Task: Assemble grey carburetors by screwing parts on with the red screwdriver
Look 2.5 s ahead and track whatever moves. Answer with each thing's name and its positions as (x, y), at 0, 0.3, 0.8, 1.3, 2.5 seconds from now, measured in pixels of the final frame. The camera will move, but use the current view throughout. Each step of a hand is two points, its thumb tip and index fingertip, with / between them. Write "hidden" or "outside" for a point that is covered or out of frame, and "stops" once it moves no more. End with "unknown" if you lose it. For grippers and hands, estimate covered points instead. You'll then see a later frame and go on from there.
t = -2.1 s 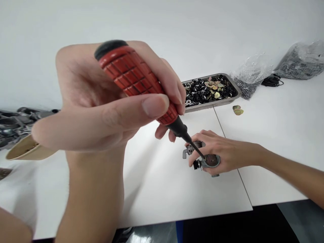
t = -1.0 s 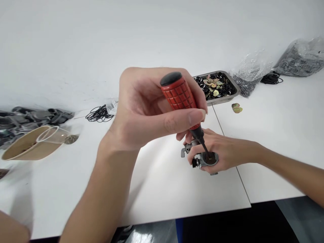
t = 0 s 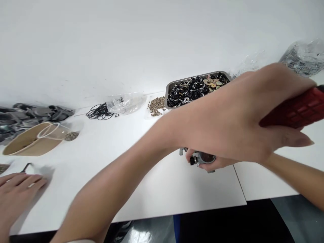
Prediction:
red screwdriver: (291, 113) hidden (202, 107) hidden hidden

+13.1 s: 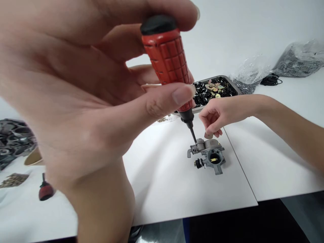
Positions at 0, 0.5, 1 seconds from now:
round brass valve plate: (209, 135) (209, 127) hidden
right hand: (207, 137)/(213, 133) (207, 130)/(211, 128) (211, 131)/(206, 128)

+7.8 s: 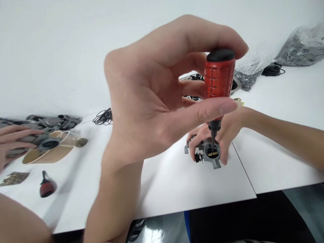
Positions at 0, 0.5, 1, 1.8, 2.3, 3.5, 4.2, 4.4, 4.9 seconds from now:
red screwdriver: hidden (217, 95) (201, 100) hidden (197, 100) (204, 101) (202, 100) stops

